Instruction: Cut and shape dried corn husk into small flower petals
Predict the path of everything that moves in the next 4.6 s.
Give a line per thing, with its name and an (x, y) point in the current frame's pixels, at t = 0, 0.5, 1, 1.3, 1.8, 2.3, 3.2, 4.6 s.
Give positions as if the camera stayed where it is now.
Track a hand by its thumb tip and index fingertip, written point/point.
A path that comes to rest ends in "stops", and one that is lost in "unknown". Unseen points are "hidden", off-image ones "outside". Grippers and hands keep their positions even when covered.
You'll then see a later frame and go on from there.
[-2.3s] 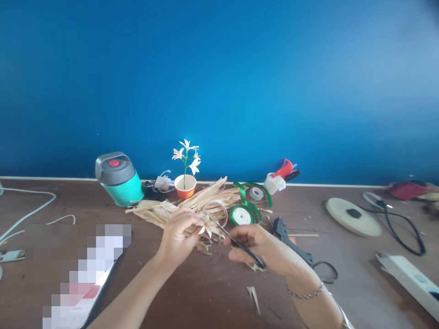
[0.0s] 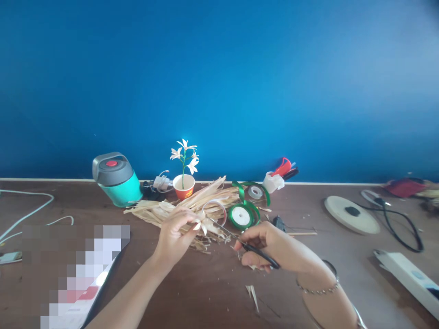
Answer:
black-handled scissors: (247, 245) (249, 246) (255, 251) (260, 254) (260, 258) (261, 261) stops
small corn husk flower: (202, 223) (203, 223) (203, 224) (207, 229) (209, 232) (209, 233) stops
left hand: (198, 221)/(201, 225) (198, 222)/(202, 228) (200, 224)/(202, 230) (204, 227)/(206, 234) (208, 232)/(207, 239) (209, 234)/(209, 239) (213, 239)/(211, 243) (210, 237)/(209, 245)

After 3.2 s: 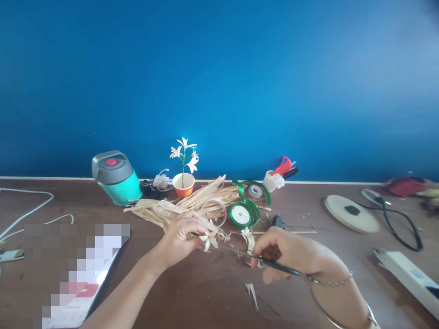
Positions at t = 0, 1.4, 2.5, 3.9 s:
black-handled scissors: (264, 260) (262, 260) (261, 257) (238, 221)
left hand: (213, 237)/(211, 242) (210, 236)/(209, 243) (207, 232)/(207, 242) (207, 228)/(208, 235)
right hand: (262, 286)/(254, 271) (259, 284)/(253, 271) (256, 278)/(253, 268) (226, 231)/(226, 219)

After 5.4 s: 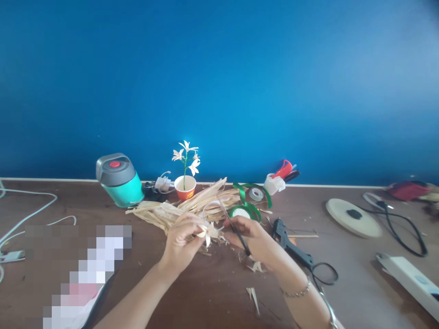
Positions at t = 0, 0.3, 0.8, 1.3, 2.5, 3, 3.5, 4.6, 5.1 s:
black-handled scissors: (235, 228) (238, 223) (235, 227) (234, 227) (231, 227) (233, 226) (233, 227) (215, 240) (216, 241)
small corn husk flower: (208, 232) (210, 236) (217, 242) (217, 243) (212, 236) (215, 244) (205, 226) (202, 221) (202, 222)
left hand: (205, 230)/(207, 242) (209, 234)/(211, 242) (218, 244)/(220, 249) (216, 240)/(217, 248) (210, 235)/(211, 245) (216, 239)/(217, 252) (201, 225)/(201, 234) (195, 223)/(197, 230) (196, 223)/(198, 230)
right hand: (224, 237)/(224, 228) (227, 231)/(227, 221) (220, 239)/(224, 222) (221, 236)/(223, 222) (219, 239)/(218, 225) (220, 231)/(220, 221) (220, 225)/(219, 223) (204, 245)/(207, 243) (203, 247)/(207, 244)

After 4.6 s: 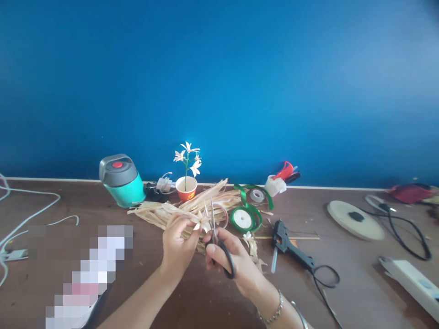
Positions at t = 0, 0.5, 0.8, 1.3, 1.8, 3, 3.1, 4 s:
black-handled scissors: (217, 241) (217, 242) (215, 244) (206, 264) (204, 269) stops
small corn husk flower: (203, 222) (203, 222) (196, 219) (200, 223) (210, 234) (219, 228) stops
left hand: (196, 224)/(198, 231) (197, 224)/(199, 230) (193, 220)/(194, 223) (200, 223)/(197, 230) (215, 240)/(204, 241) (217, 230)/(208, 242) (216, 231)/(208, 243) (211, 225)/(213, 232)
right hand: (206, 245)/(208, 244) (204, 247)/(208, 245) (209, 249)/(217, 238) (217, 273)/(210, 260) (210, 241)/(208, 238) (219, 230)/(220, 224) (222, 230)/(221, 228) (219, 231)/(215, 232)

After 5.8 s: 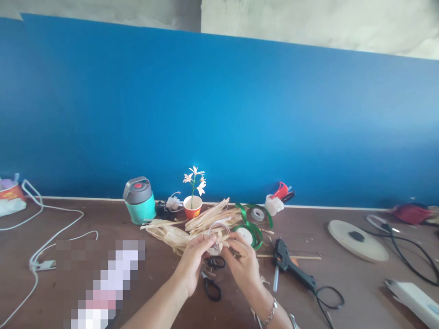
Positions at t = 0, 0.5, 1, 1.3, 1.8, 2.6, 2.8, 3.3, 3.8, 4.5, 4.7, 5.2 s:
left hand: (217, 237)/(219, 242) (221, 243)/(221, 248) (221, 246)/(218, 252) (220, 245)/(219, 250) (222, 245)/(217, 251) (223, 250)/(217, 245) (223, 249)/(218, 245) (219, 245)/(216, 249) (221, 243)/(220, 249) (227, 250)/(224, 256) (227, 251)/(224, 253) (221, 247)/(220, 253)
right hand: (223, 245)/(218, 251) (225, 242)/(222, 249) (225, 244)/(221, 250) (225, 243)/(221, 250) (226, 244)/(221, 248) (222, 248)/(219, 250) (219, 248)/(218, 252) (226, 243)/(222, 242) (229, 236)/(226, 247) (229, 236)/(225, 244) (226, 243)/(227, 244) (225, 243)/(228, 246)

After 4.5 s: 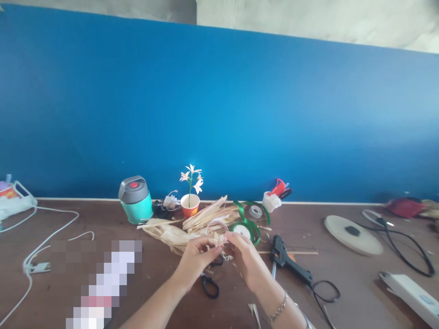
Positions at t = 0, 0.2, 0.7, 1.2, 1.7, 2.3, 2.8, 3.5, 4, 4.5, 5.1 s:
small corn husk flower: (218, 240) (219, 242) (218, 243) (223, 254) (215, 245) (207, 241) (244, 257) (249, 257) stops
dried corn husk piece: hidden hidden hidden hidden hidden hidden hidden hidden (161, 230) (168, 231) (167, 216)
left hand: (224, 247)/(222, 253) (224, 249)/(222, 251) (219, 245)/(218, 251) (223, 253)/(224, 260) (211, 244)/(213, 251) (203, 239)/(204, 243) (238, 262)/(236, 262) (199, 234)/(202, 236) (185, 246)/(190, 237) (158, 222)/(164, 219) (166, 217)/(170, 212)
right hand: (226, 234)/(222, 241) (224, 241)/(224, 241) (223, 240)/(225, 244) (225, 239)/(226, 243) (209, 256)/(216, 269) (234, 231)/(231, 226) (258, 217)/(259, 215) (253, 218)/(252, 217) (237, 229)/(232, 227) (213, 271)/(210, 267) (216, 282)/(205, 261)

